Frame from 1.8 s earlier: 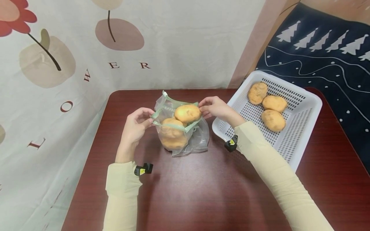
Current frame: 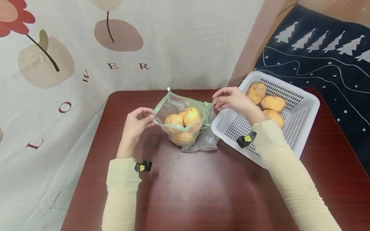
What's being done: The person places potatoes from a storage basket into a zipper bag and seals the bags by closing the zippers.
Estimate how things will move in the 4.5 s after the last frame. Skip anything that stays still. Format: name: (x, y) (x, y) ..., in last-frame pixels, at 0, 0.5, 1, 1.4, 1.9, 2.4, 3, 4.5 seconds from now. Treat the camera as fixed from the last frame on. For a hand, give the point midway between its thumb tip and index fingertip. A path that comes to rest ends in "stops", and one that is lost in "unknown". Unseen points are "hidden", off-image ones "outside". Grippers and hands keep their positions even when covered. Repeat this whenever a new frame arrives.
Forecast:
plump golden potato: (273, 119) (273, 119) (273, 119) (273, 119) (273, 119) (270, 120) (267, 121) (215, 95)
right hand: (208, 100) (230, 93) (255, 94) (269, 101) (270, 110) (269, 115) (265, 115) (216, 86)

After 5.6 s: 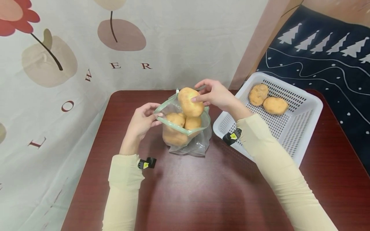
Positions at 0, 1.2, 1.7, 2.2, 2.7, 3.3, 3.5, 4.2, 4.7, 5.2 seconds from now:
clear zipper bag with green seal, containing potatoes: (182, 125) (182, 127) (182, 126) (180, 125) (179, 125) (179, 123) (178, 121) (174, 116) (175, 115) (174, 112)
plump golden potato: (191, 102) (186, 108) (185, 104) (183, 102) (182, 104) (181, 102) (181, 101) (181, 97) (182, 94) (183, 92)
left hand: (155, 111) (159, 111) (158, 110) (159, 109) (160, 111) (160, 110) (160, 109) (161, 104) (160, 102) (163, 102)
right hand: (189, 94) (180, 101) (182, 98) (181, 98) (182, 101) (180, 101) (180, 100) (181, 97) (182, 94) (183, 92)

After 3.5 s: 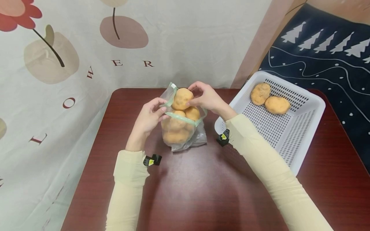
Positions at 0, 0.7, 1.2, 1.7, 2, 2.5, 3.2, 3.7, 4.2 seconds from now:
clear zipper bag with green seal, containing potatoes: (180, 119) (176, 114) (177, 114) (176, 111) (177, 107) (182, 109) (178, 115) (174, 116) (178, 116)
plump golden potato: (183, 99) (183, 95) (184, 92) (185, 90) (187, 86) (186, 89) (184, 96) (180, 99) (179, 99)
left hand: (162, 107) (163, 102) (162, 100) (165, 100) (167, 98) (165, 97) (169, 100) (165, 100) (157, 102)
right hand: (182, 98) (183, 95) (184, 92) (185, 90) (186, 86) (186, 86) (183, 92) (181, 95) (204, 90)

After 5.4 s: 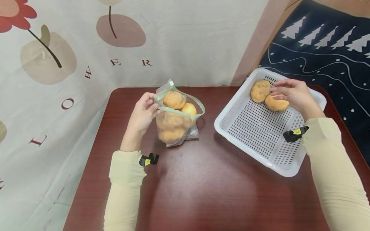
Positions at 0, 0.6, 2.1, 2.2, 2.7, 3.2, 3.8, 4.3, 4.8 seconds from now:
oblong yellow potato: (277, 102) (277, 102) (274, 105) (274, 105) (270, 107) (266, 108) (265, 110) (267, 99) (251, 89)
right hand: (269, 86) (277, 91) (280, 103) (279, 105) (273, 106) (267, 107) (267, 106) (270, 94) (255, 83)

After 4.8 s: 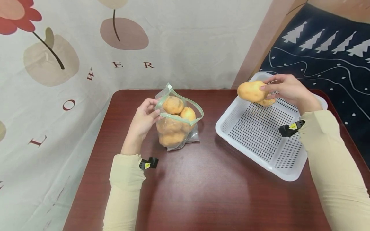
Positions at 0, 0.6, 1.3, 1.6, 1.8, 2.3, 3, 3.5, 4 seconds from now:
clear zipper bag with green seal, containing potatoes: (175, 120) (175, 120) (175, 120) (176, 121) (177, 121) (173, 122) (178, 113) stops
plump golden potato: (173, 105) (174, 105) (175, 106) (175, 106) (175, 106) (173, 104) (174, 95) hidden hidden
oblong yellow potato: (253, 91) (220, 94) (196, 106) (191, 109) (190, 109) (187, 109) (190, 99) (191, 96) (189, 95)
left hand: (153, 108) (154, 109) (156, 109) (158, 110) (158, 110) (158, 109) (156, 99) (163, 97) (165, 98)
right hand: (257, 86) (223, 89) (198, 101) (192, 104) (191, 105) (188, 103) (192, 92) (193, 89) (189, 89)

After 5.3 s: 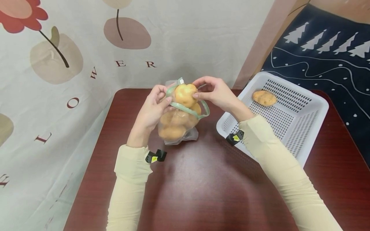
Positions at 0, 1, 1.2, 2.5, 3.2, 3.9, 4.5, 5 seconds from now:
left hand: (164, 96) (169, 95) (168, 92) (167, 92) (169, 89) (169, 84) (168, 84) (166, 86)

